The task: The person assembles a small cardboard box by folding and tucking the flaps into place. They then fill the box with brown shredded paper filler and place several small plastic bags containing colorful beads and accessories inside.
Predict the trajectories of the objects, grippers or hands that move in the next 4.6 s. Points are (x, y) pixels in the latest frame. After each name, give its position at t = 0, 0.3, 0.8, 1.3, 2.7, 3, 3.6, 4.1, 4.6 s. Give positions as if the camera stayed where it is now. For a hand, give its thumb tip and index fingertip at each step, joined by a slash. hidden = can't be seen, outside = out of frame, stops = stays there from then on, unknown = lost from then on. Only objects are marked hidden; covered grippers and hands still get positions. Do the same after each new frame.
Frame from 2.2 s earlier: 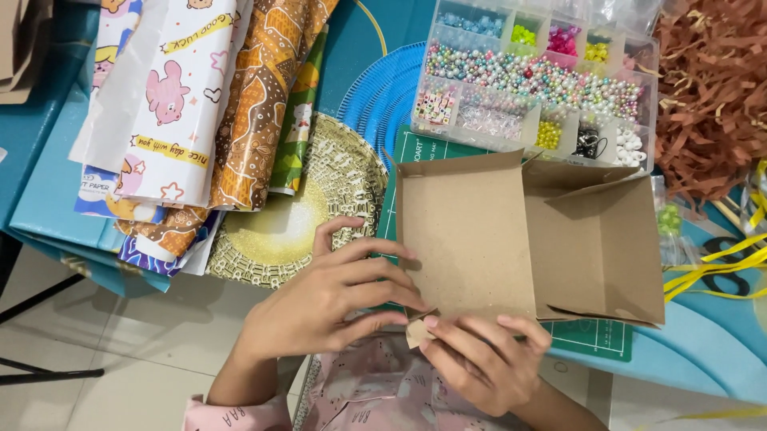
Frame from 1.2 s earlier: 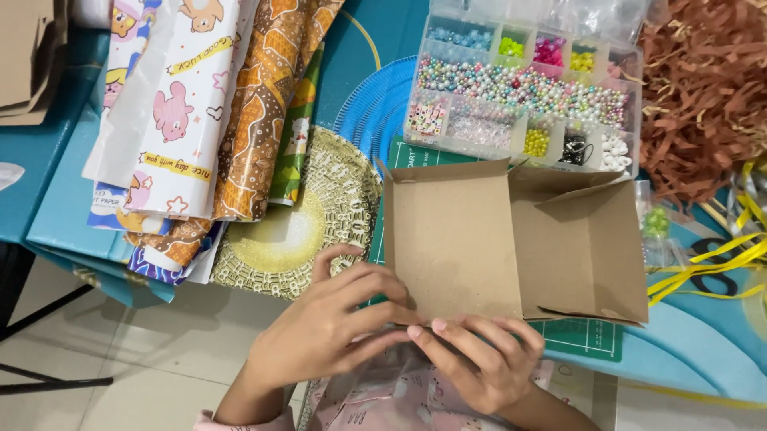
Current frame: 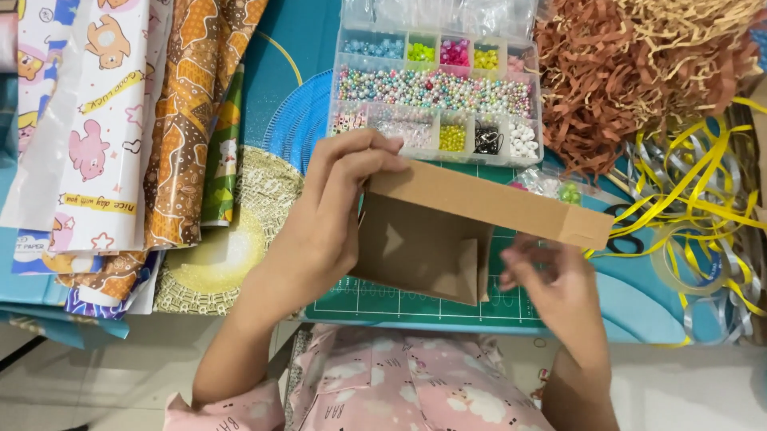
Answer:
small brown cardboard box: (461, 230) (475, 229) (488, 239) (493, 226) (494, 244) (499, 245) stops
left hand: (352, 187)/(396, 162) (393, 175)/(436, 137) (478, 314)/(472, 288) (403, 322)/(403, 313) (442, 311)/(428, 307) (424, 330)/(423, 293) (398, 317)/(403, 310) (392, 320)/(413, 308) (380, 330)/(411, 308)
right hand: (504, 259)/(527, 249) (524, 261)/(598, 228) (598, 241)/(625, 240) (615, 250)/(608, 283) (485, 319)/(475, 296) (478, 313)/(474, 309) (432, 322)/(424, 316) (425, 326)/(425, 326) (424, 333)/(428, 337)

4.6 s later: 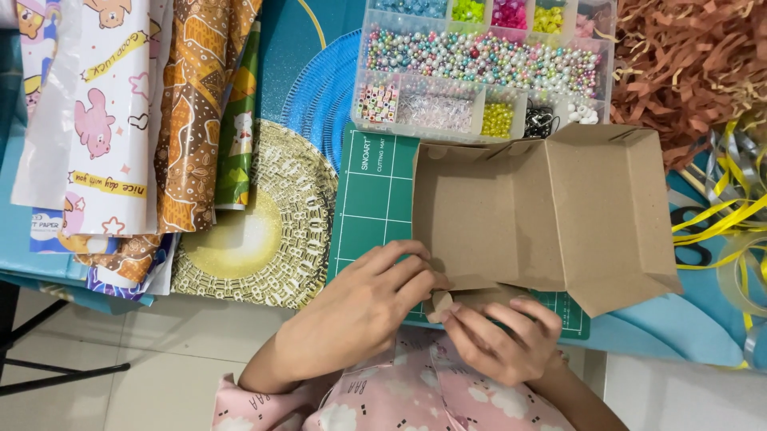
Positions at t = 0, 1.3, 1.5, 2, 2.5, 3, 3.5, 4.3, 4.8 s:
small brown cardboard box: (543, 220) (544, 215) (541, 215) (528, 204) (524, 210) (516, 216) (517, 224) (500, 222) (500, 222)
left hand: (398, 307)/(433, 286) (442, 315)/(439, 289) (444, 304)/(431, 292) (465, 303)/(448, 267) (489, 295)/(511, 279) (497, 287)/(485, 286) (490, 290)/(484, 288) (478, 288)/(473, 290) (487, 293)/(490, 289)
right hand: (445, 314)/(449, 318) (454, 303)/(463, 295) (449, 303)/(469, 294) (526, 309)/(543, 300) (509, 298)/(518, 301) (500, 314)/(503, 316) (499, 313)/(492, 316) (491, 320)/(492, 315) (494, 319)/(491, 320)

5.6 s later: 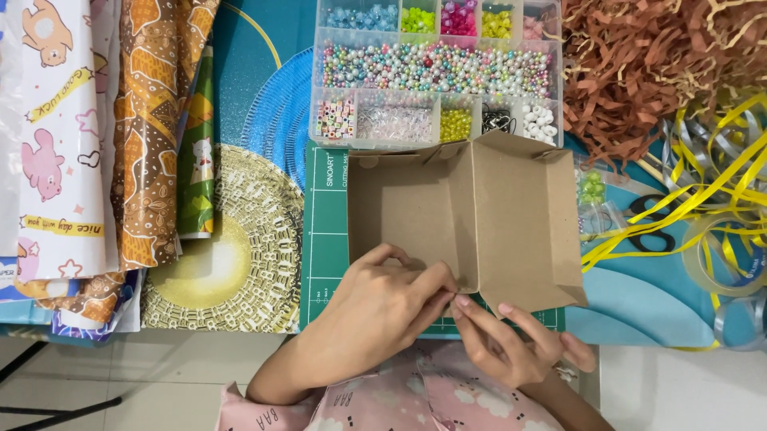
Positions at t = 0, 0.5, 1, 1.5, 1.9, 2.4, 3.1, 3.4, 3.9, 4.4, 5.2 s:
small brown cardboard box: (465, 223) (465, 222) (464, 224) (467, 219) (452, 228) (443, 223) (426, 220) (427, 213) (426, 218) (428, 218) (435, 254)
left hand: (452, 291)/(440, 289) (453, 317)/(442, 288) (451, 287)/(438, 297) (540, 333)/(531, 307) (541, 320)/(566, 321) (533, 320)/(547, 322) (512, 309)/(544, 290) (539, 316)/(551, 302) (539, 307)/(529, 303) (536, 308)/(542, 299) (346, 302)/(379, 268)
right hand: (453, 311)/(462, 318) (462, 311)/(478, 306) (460, 300)/(469, 300) (604, 297)/(601, 264) (595, 329)/(591, 312) (590, 299)/(583, 294) (539, 305)/(544, 297) (535, 317)/(543, 314) (529, 315)/(535, 314) (544, 312)/(544, 308) (585, 291)/(570, 288)

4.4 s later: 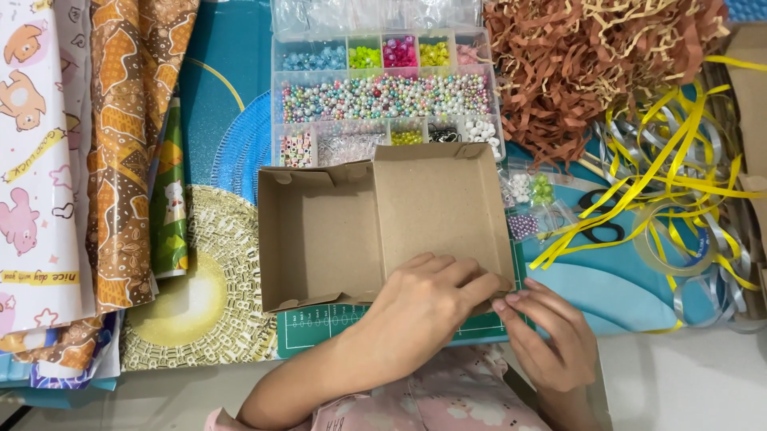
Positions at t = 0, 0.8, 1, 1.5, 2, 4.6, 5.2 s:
small brown cardboard box: (383, 230) (393, 263) (408, 252) (428, 222) (426, 234) stops
left hand: (489, 303)/(494, 294) (315, 316)/(343, 281) (292, 314)/(315, 297) (410, 334)/(410, 334) (380, 307)/(333, 240) (325, 277)/(306, 249) (326, 271)/(307, 244)
right hand: (501, 306)/(500, 303) (541, 284)/(526, 283) (587, 241)/(558, 248) (503, 107)/(495, 87) outside outside unknown

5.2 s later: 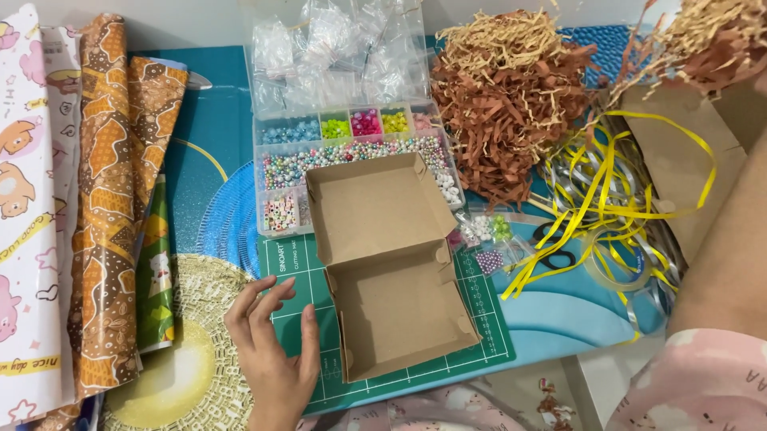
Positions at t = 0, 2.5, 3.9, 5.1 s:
clump of brown and tan shredded paper: hidden (609, 7) outside (423, 307)
left hand: (308, 308)/(289, 284) (312, 311)/(302, 286) (320, 311)/(312, 282) (431, 373)/(424, 316)

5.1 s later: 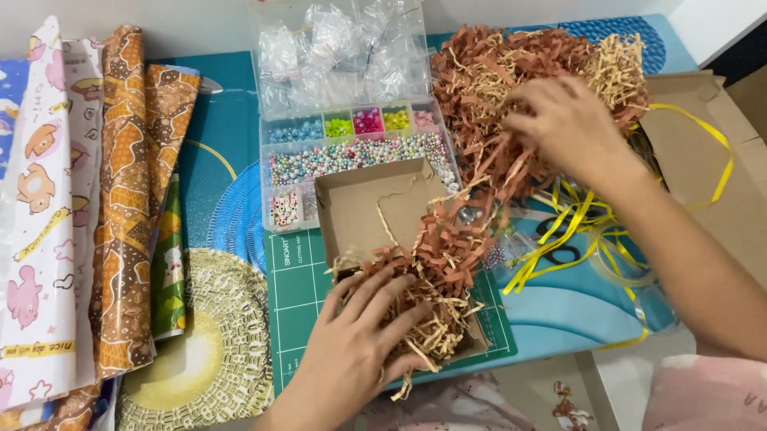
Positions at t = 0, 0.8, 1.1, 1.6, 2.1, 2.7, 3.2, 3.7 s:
clump of brown and tan shredded paper: (419, 293) (402, 306) (397, 314) (391, 314) (401, 328) (401, 328) (386, 333) (396, 327)
long brown shredded paper strands: hidden (481, 208) (485, 202) (535, 118) (572, 97) (472, 248) (547, 135) (569, 118)
left hand: (428, 359)/(422, 304) (403, 361)/(391, 310) (411, 388)/(412, 294) (465, 208)/(467, 185) (389, 317)/(409, 296) (391, 348)/(424, 267) (428, 206)/(432, 244) (391, 349)/(410, 347)
right hand: (526, 133)/(505, 118) (542, 195)/(489, 144) (515, 178)/(498, 164) (585, 87)/(579, 49) outside (489, 238)/(487, 231) (647, 103)/(637, 113) unknown

